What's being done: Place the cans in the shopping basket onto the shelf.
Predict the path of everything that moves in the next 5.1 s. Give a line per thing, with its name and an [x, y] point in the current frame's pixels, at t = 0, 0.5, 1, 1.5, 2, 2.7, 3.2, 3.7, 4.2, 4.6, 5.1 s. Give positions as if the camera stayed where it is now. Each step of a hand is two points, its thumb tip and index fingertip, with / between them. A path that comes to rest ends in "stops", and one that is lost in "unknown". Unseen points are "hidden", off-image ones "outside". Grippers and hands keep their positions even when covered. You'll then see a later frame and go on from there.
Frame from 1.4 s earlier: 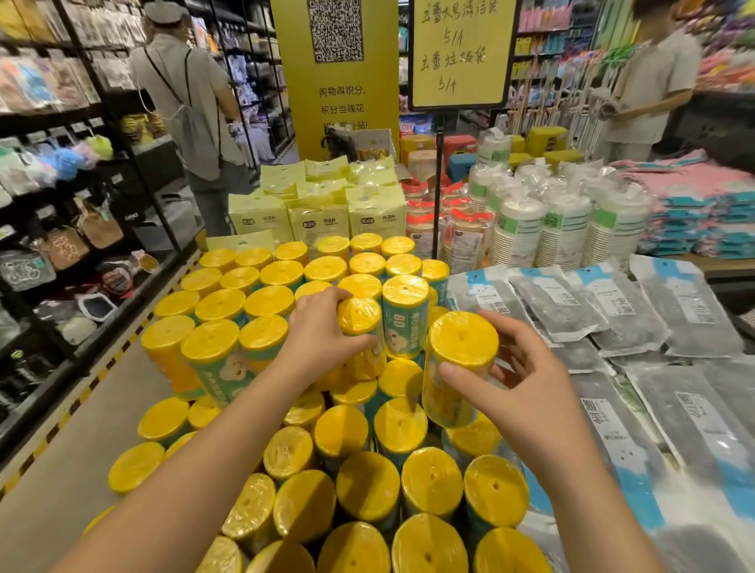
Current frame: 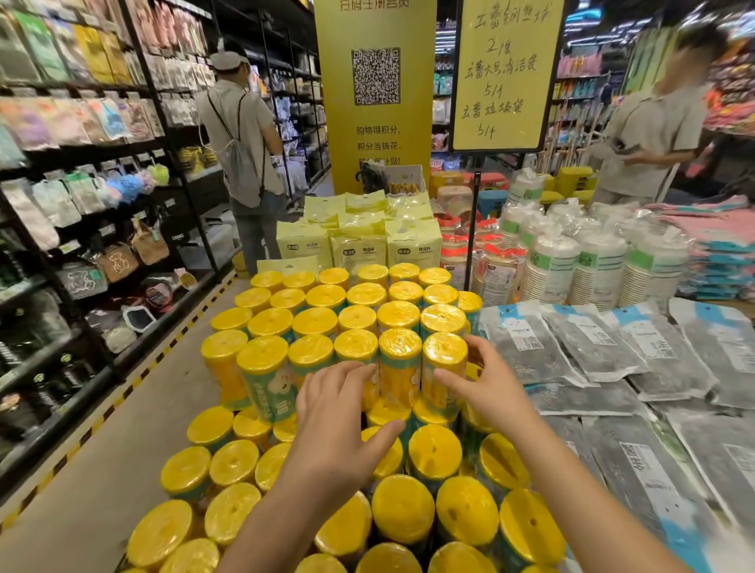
left hand: [407, 412]/[376, 354] [313, 508]/[295, 424] outside unknown
right hand: [433, 373]/[458, 333] [328, 531]/[319, 418] outside unknown

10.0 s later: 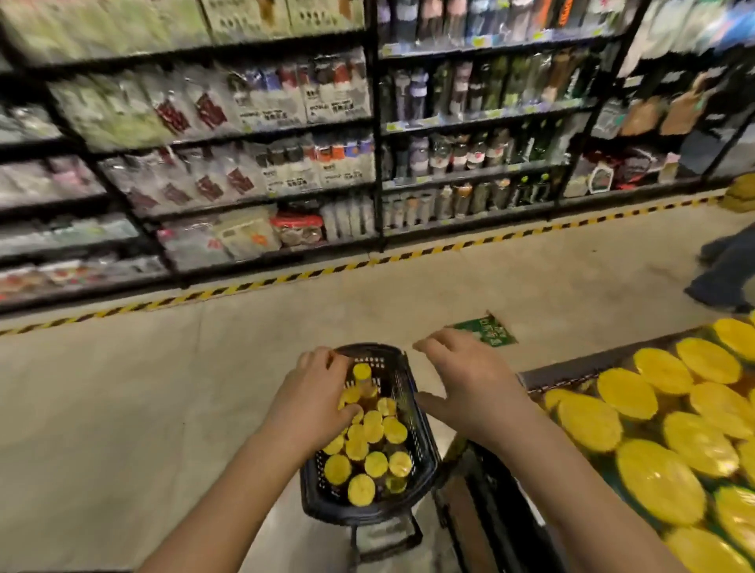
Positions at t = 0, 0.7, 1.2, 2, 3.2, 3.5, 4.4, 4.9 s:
orange can with yellow lid: hidden [329, 437] [329, 437] [330, 424] [287, 285] [286, 214] [664, 344] outside
orange can with yellow lid: hidden [346, 438] [346, 438] [352, 445] [334, 289] [352, 197] outside hidden
left hand: [363, 404]/[351, 358] [297, 408]/[300, 384] [318, 451]/[330, 431] [329, 438]/[332, 407] [290, 290]/[277, 258] [290, 201]/[277, 165] [700, 342]/[730, 241] outside
right hand: [416, 392]/[416, 345] [328, 385]/[330, 357] [355, 440]/[351, 416] [366, 466]/[358, 431] [338, 304]/[363, 260] [360, 193]/[407, 147] outside unknown

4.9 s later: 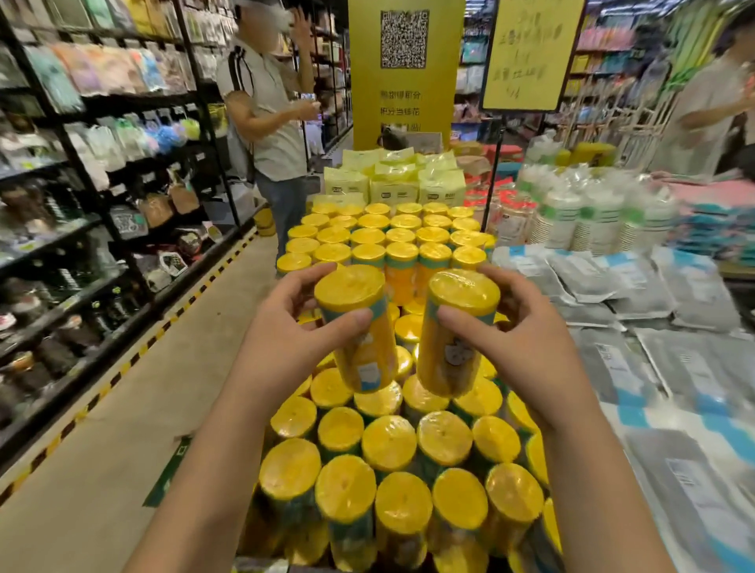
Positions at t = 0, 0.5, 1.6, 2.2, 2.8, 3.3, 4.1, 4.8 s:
orange can with yellow lid: [357, 327] [368, 297] [366, 289] stops
orange can with yellow lid: [455, 332] [436, 298] [402, 280] [398, 282] hidden hidden hidden hidden
left hand: [367, 314]/[334, 260] [381, 285]/[357, 248] [374, 281]/[359, 251] [338, 299]/[324, 273] [192, 487]/[150, 441] outside outside outside
right hand: [444, 312]/[477, 261] [426, 287]/[452, 246] [391, 276]/[413, 247] [383, 285]/[406, 245] [207, 478]/[170, 438] outside outside outside

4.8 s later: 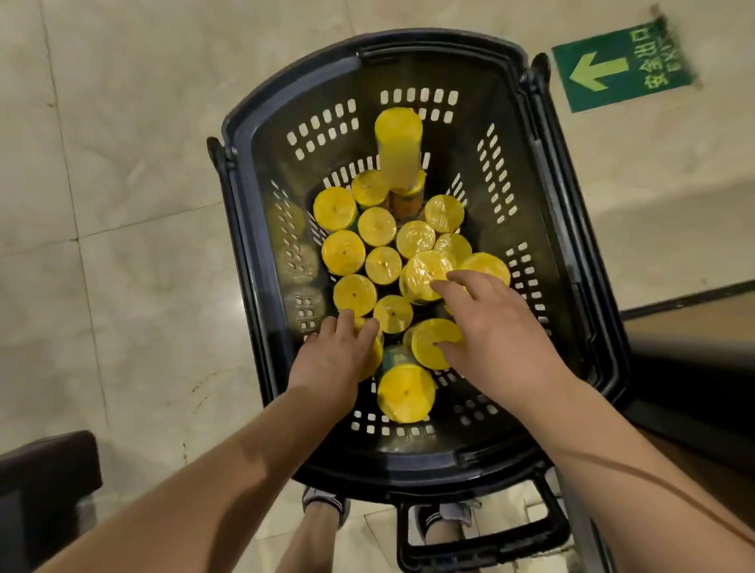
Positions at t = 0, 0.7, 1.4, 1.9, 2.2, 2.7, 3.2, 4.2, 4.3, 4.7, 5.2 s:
teal and white can with yellow lid: [367, 348] [323, 283] hidden hidden hidden hidden hidden hidden hidden hidden hidden
left hand: [345, 378]/[371, 314] [350, 325]/[310, 232] unknown
right hand: [445, 349]/[436, 287] [421, 302]/[418, 238] unknown

